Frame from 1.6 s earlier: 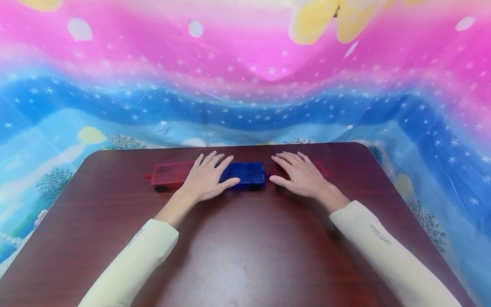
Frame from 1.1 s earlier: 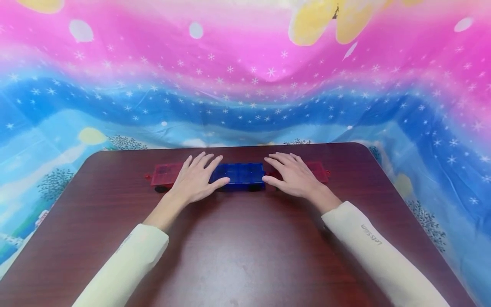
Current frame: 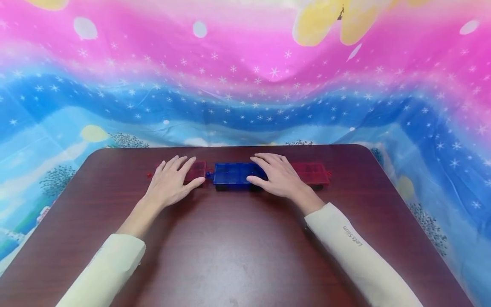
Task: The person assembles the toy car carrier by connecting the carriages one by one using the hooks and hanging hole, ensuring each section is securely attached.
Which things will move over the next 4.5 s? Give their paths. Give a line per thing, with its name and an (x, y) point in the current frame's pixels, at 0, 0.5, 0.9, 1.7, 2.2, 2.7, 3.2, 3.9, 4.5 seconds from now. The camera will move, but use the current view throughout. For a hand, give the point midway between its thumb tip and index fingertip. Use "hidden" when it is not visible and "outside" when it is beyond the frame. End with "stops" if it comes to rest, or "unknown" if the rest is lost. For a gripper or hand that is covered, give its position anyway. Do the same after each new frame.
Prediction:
right hand: (251, 168) (244, 173) (240, 177) (233, 179) (229, 175) (225, 171) (224, 172) unknown

